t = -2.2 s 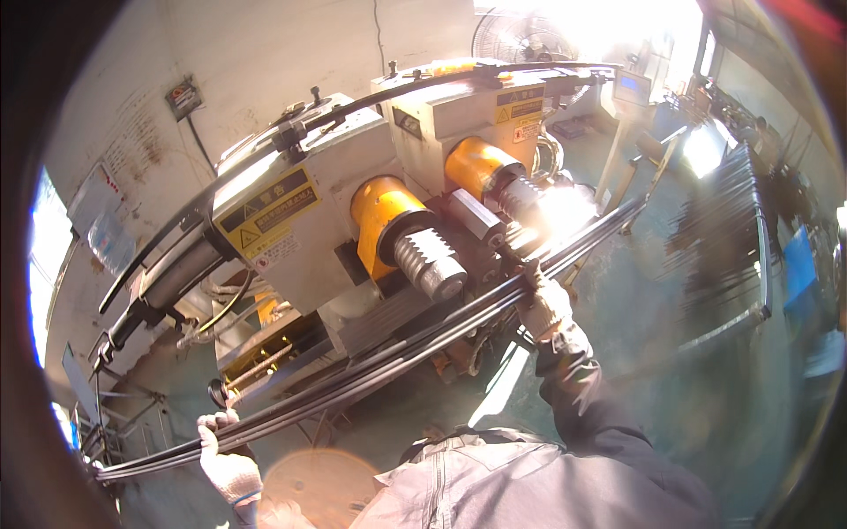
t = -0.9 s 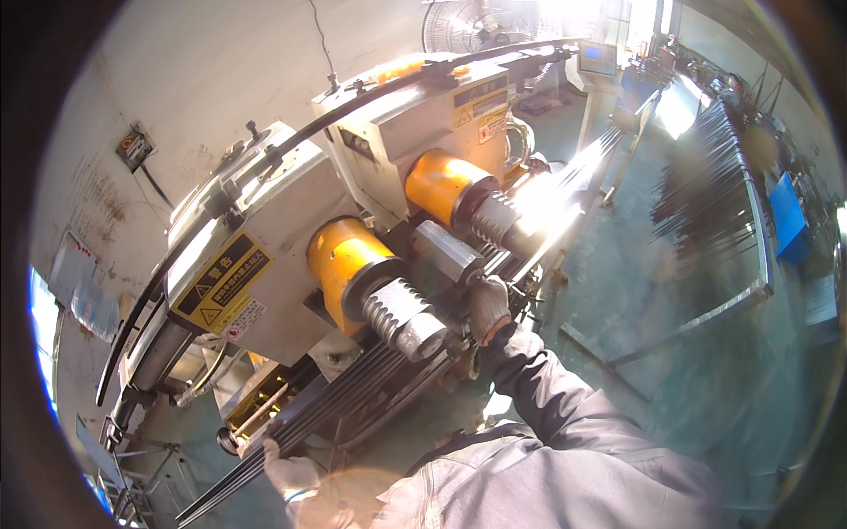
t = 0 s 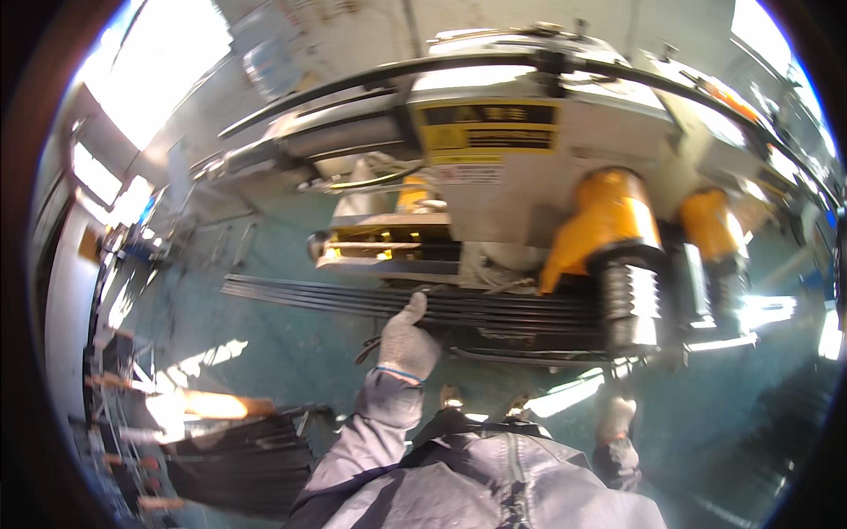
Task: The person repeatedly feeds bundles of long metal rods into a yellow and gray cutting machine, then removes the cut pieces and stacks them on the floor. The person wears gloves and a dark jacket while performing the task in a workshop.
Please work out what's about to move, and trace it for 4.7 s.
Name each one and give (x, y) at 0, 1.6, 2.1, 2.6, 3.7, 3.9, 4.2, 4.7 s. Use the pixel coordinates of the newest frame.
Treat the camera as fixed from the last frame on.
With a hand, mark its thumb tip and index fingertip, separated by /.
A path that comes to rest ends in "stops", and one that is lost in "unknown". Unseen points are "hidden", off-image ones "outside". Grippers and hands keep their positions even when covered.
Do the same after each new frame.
left hand: (411, 292)/(431, 286) (242, 320)/(249, 304) (368, 344)/(385, 345) (409, 369)/(414, 365) (243, 142)/(289, 121) (371, 36)/(375, 28) (633, 26)/outside (712, 75)/(701, 66)
right hand: (604, 388)/(599, 395) (557, 401)/(557, 409) (575, 403)/(581, 411) outside/(485, 524) (698, 304)/(690, 294) (691, 289)/(686, 281) (683, 287)/(680, 284) (691, 293)/(683, 292)

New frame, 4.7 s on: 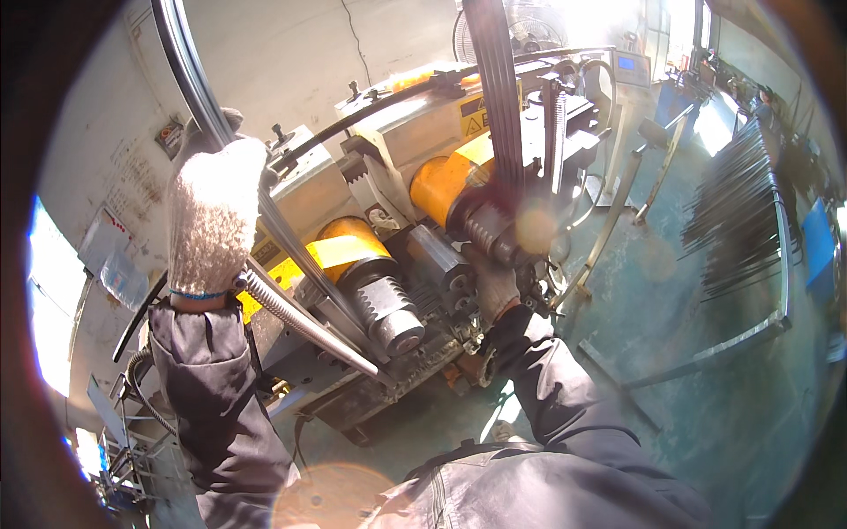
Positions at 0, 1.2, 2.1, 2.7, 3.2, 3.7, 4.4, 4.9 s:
bundle of dark metal rods: (457, 295) (456, 296) (453, 292) (449, 296) (472, 309) (723, 388) hidden hidden
left hand: (252, 152)/(256, 145) (249, 163)/(254, 145) (225, 177)/(220, 161) (217, 185)/(213, 167) (166, 270)/(146, 241) (430, 499)/(429, 473) (634, 435)/(627, 428) outside
right hand: (468, 253)/(464, 257) (466, 259)/(460, 259) (466, 271)/(460, 268) (461, 267)/(462, 263) (477, 285)/(473, 277) (737, 365)/(740, 356) (773, 258)/(775, 251) (646, 425)/(652, 415)

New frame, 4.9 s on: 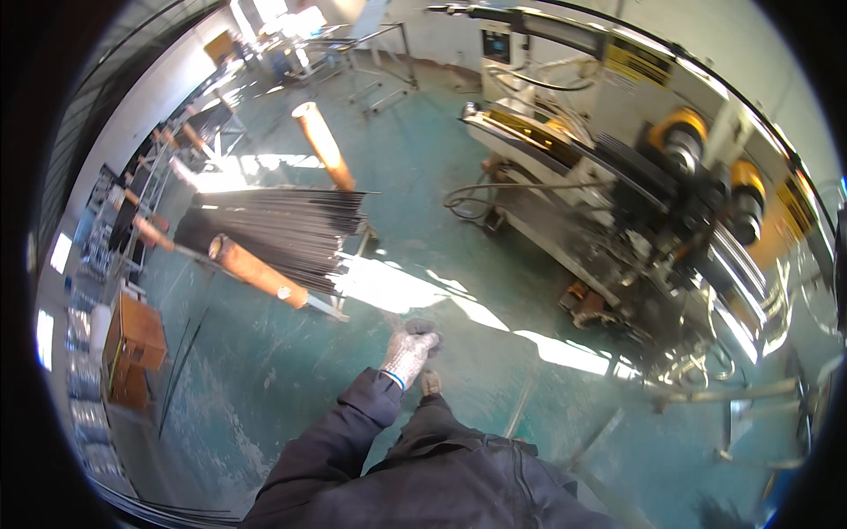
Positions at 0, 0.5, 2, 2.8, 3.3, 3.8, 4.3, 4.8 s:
bundle of dark metal rods: hidden hidden (272, 230) (271, 217) (305, 249) (380, 243) (557, 197) (637, 203)
left hand: (432, 337)/(432, 325) (231, 228)/(222, 224) (226, 238)/(224, 234) (236, 223)/(235, 219) (305, 248)/(314, 245) (298, 183)/(304, 182) (457, 100)/(465, 103) (465, 84)/(471, 88)
right hand: (563, 478)/(570, 484) (495, 291)/(506, 284) (328, 249)/(337, 245) (323, 229)/(340, 230) (482, 310)/(499, 308) (616, 345)/(620, 343) (639, 286)/(641, 282) (689, 268)/(695, 257)

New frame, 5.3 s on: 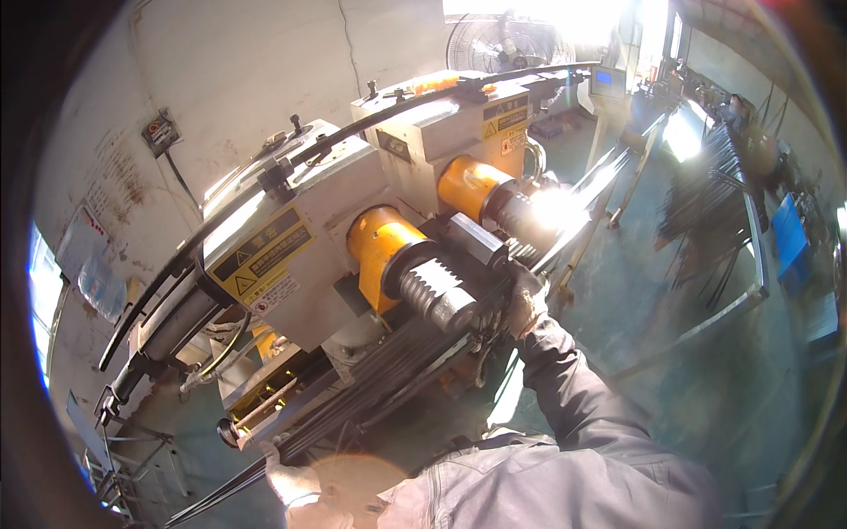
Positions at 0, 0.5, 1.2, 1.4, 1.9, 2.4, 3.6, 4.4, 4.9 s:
bundle of dark metal rods: (470, 324) (473, 296) (474, 297) (474, 297) (498, 282) (488, 272) (477, 264) stops
left hand: (258, 441)/(275, 438) (261, 426)/(272, 412) (257, 433)/(261, 419) (258, 434)/(264, 421) (306, 406)/(317, 389) (224, 472)/(226, 462) (203, 521)/(205, 510) (343, 459)/(334, 452) (323, 459)/(321, 451)
right hand: (510, 261)/(499, 266) (482, 290)/(485, 285) (500, 262)/(489, 279) (500, 267)/(488, 285) (525, 294)/(518, 297) (545, 383)/(546, 384) (501, 402)/(506, 411) (519, 382)/(520, 379) (538, 350)/(537, 354)

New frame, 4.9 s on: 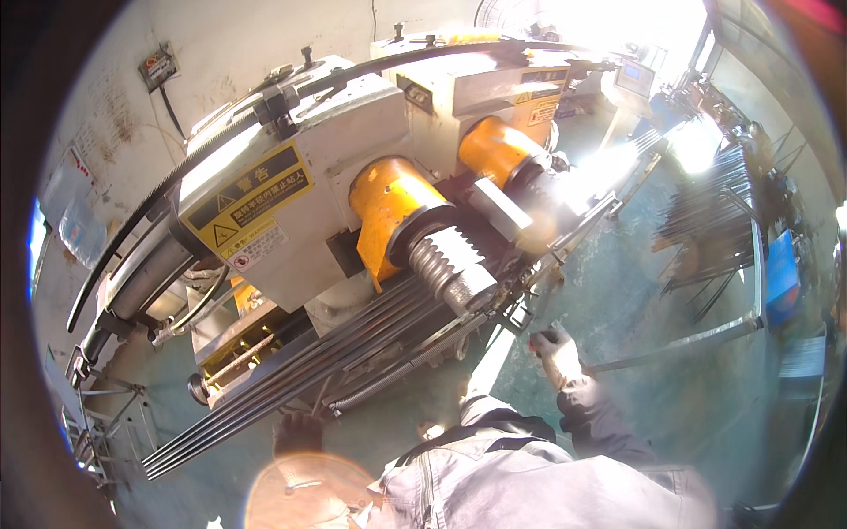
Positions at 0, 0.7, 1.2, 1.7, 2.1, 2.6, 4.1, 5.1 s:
bundle of dark metal rods: (492, 245) (502, 254) (532, 254) (544, 251) (540, 249) (541, 248) (530, 243) (552, 278)
left hand: (297, 430)/(295, 421) (176, 440)/(184, 399) (81, 218)/(100, 195) (409, 33)/(393, 2) (400, 34)/(380, 8) (398, 31)/(376, 9) (332, 42)/(315, 18) (325, 128)/(257, 77)
right hand: (536, 337)/(533, 340) (530, 233)/(515, 234) (512, 218)/(505, 212) (507, 216)/(499, 217) (503, 223)/(494, 224) (505, 224)/(499, 218) (495, 236)/(490, 226) (528, 262)/(522, 256)

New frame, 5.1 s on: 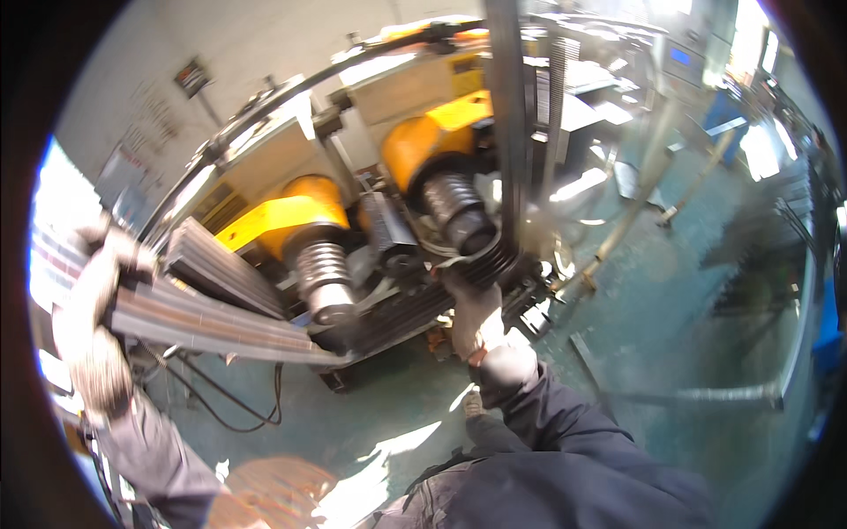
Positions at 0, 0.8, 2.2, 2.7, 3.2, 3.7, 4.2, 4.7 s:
bundle of dark metal rods: (417, 307) (777, 417) hidden hidden hidden hidden hidden hidden
left hand: (123, 247)/(119, 213) (525, 471)/(531, 463) outside outside outside outside outside outside
right hand: (450, 278)/(449, 270) (794, 375)/(798, 373) (395, 486)/(390, 475) (302, 526)/(285, 510) (296, 526)/(280, 511) (295, 524)/(295, 518) outside/(295, 526) (363, 507)/(372, 492)

